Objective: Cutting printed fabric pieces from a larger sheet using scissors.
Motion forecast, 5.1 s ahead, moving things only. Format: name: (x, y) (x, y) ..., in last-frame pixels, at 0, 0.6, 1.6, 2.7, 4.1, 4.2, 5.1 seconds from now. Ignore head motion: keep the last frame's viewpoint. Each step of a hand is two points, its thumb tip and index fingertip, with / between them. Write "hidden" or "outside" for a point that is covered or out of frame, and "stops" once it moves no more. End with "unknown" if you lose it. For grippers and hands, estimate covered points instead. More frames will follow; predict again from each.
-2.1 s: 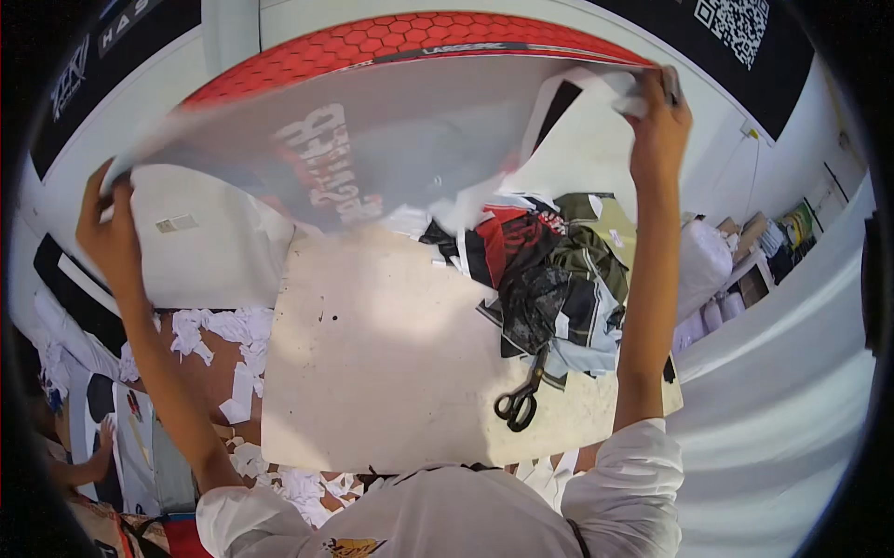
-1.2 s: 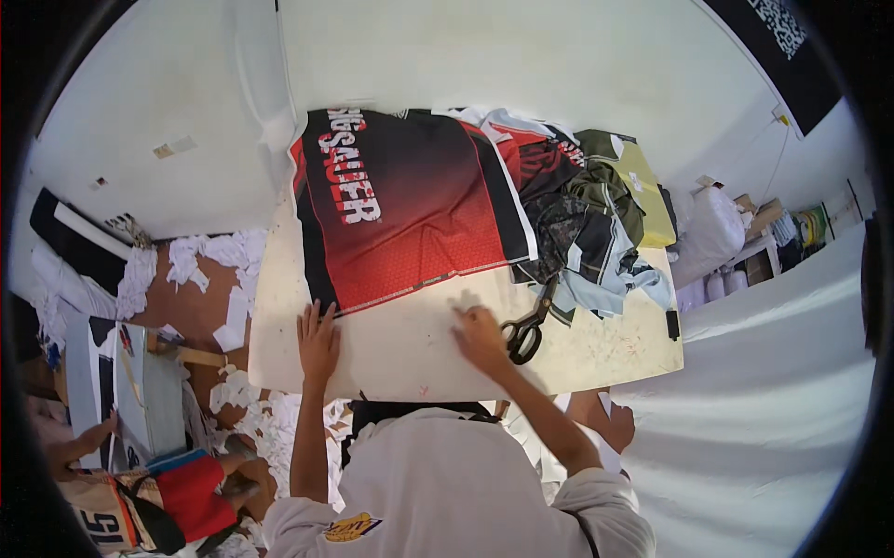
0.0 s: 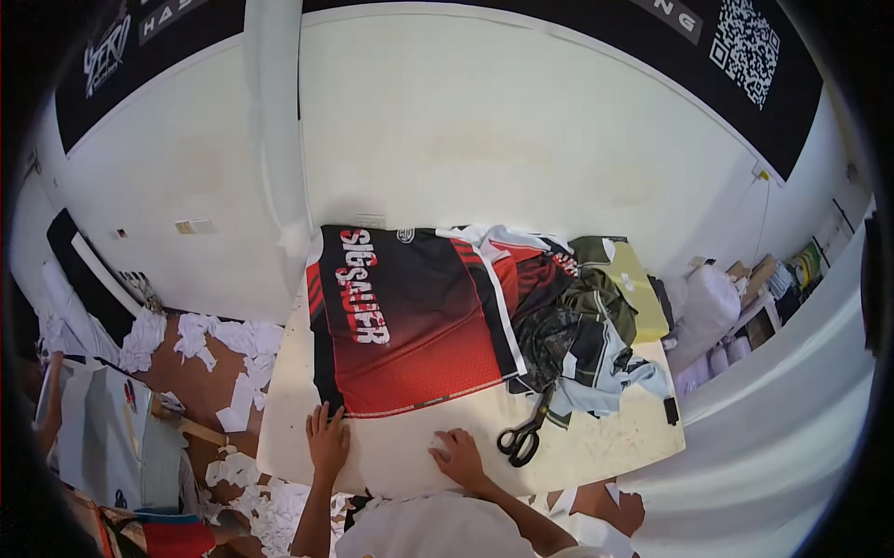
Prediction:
red and black SIG SAUER printed fabric sheet: (409, 318) (409, 318) (409, 318) (416, 359) (395, 365) stops
large black scissors: (527, 432) (527, 432) (527, 432) (528, 435) (514, 461) (507, 470) (454, 514)
left hand: (345, 429)/(340, 410) (345, 430)/(339, 410) (344, 429)/(339, 410) (378, 486)/(378, 471) (354, 508)/(351, 490) (363, 500)/(362, 482) (374, 497)/(371, 492)
right hand: (432, 451)/(437, 437) (431, 452)/(439, 436) (431, 451)/(440, 433) (526, 443)/(532, 426) (503, 480)/(520, 463) (500, 487)/(517, 467) (444, 529)/(461, 528)

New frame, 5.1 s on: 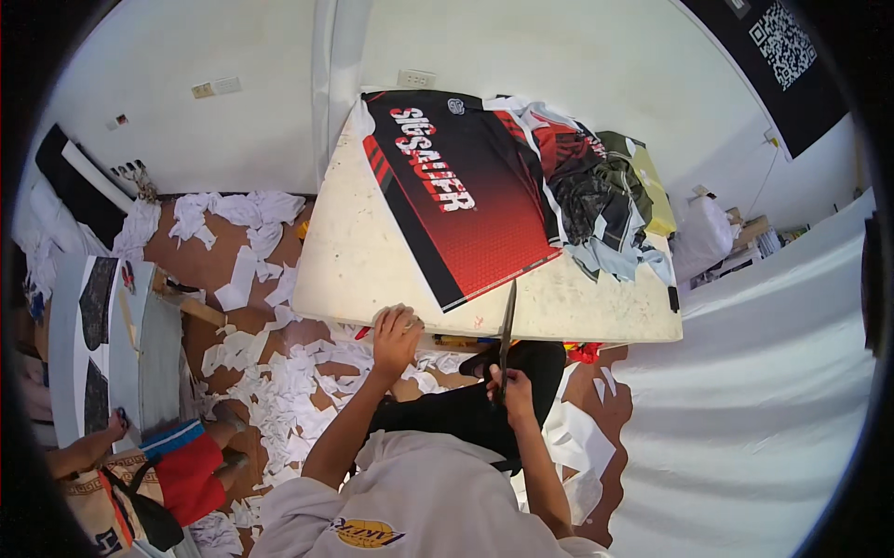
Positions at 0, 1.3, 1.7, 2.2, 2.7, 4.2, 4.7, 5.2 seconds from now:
large black scissors: (504, 349) (476, 376) (465, 362) (472, 360) (471, 361) (469, 363) (455, 337) (446, 322)
left hand: (421, 334)/(418, 327) (416, 338)/(418, 327) (418, 330)/(417, 321) (419, 330)/(431, 304) (419, 332)/(432, 306) (423, 335)/(433, 318) stops
right hand: (491, 368)/(501, 372) (481, 418)/(488, 420) (471, 401)/(480, 405) (480, 398)/(495, 407) (474, 396)/(490, 409) (462, 385)/(478, 398) (453, 362)/(471, 377) (443, 339)/(458, 357)

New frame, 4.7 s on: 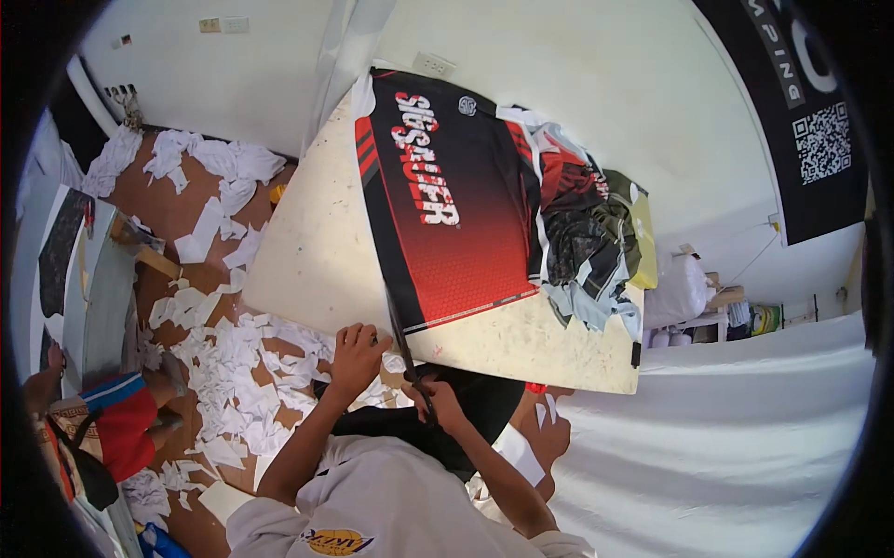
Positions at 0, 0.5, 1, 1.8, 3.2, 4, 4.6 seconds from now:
large black scissors: (409, 363) (403, 345) (402, 333) (394, 294) (377, 234) (462, 284) (502, 328)
left hand: (377, 351)/(386, 341) (378, 353)/(388, 341) (379, 353)/(387, 343) (381, 355)/(388, 345) (394, 359)/(393, 349) (393, 358)/(393, 348) (386, 401)/(390, 389)
right hand: (402, 387)/(417, 405) (396, 361)/(408, 381) (390, 334)/(403, 356) (379, 287)/(395, 316) (358, 227)/(375, 255) (443, 319)/(466, 314) (484, 361)/(512, 348)

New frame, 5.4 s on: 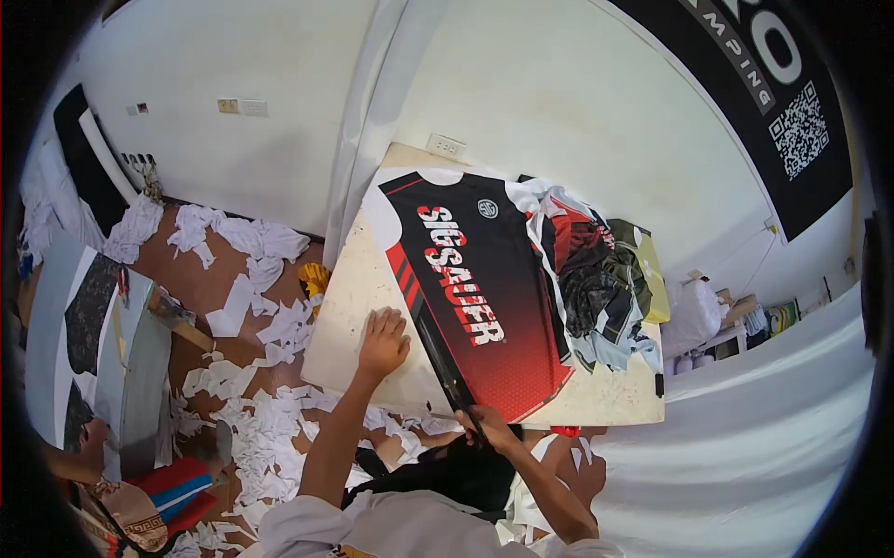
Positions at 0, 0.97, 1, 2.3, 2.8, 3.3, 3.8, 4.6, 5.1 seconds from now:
red and black SIG SAUER printed fabric sheet: (469, 290) (464, 274) (463, 275) (466, 274) (465, 274) (464, 274) (465, 273) (464, 274) (490, 287)
large black scissors: (454, 391) (430, 350) (430, 348) (418, 317) (417, 320) (419, 323) (419, 326) (510, 354) (531, 384)
right hand: (458, 411)/(463, 425) (422, 355)/(432, 369) (421, 355)/(432, 369) (411, 320)/(423, 337) (406, 322)/(421, 339) (403, 325)/(419, 339) (402, 324)/(418, 340) (500, 379)/(516, 377) (524, 406)/(518, 415)

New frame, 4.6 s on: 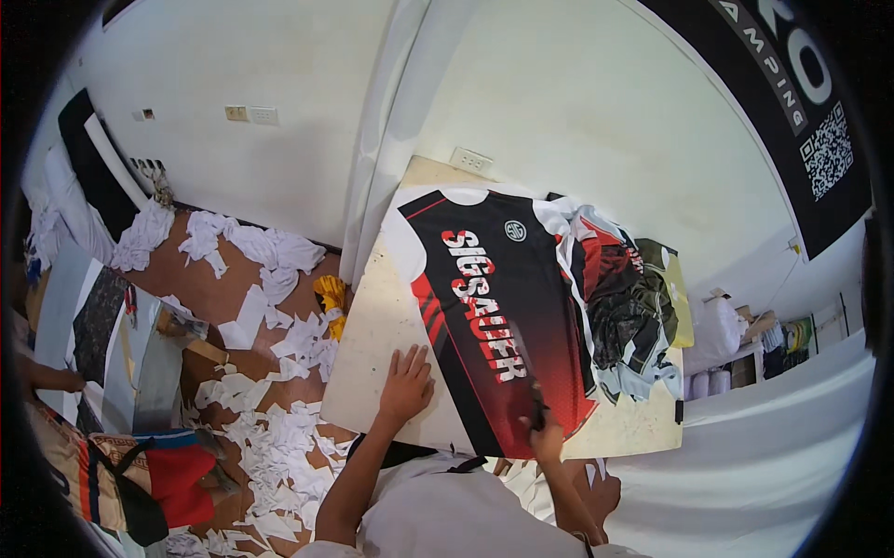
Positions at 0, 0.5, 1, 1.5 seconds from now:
red and black SIG SAUER printed fabric sheet: (490, 310) (518, 324) stops
large black scissors: (535, 391) (555, 423) (455, 439) (445, 413)
left hand: (431, 384)/(428, 368) (436, 386)/(441, 365) stops
right hand: (523, 417)/(540, 415) (546, 446)/(539, 455) (452, 464)/(438, 484) (431, 428)/(424, 448)

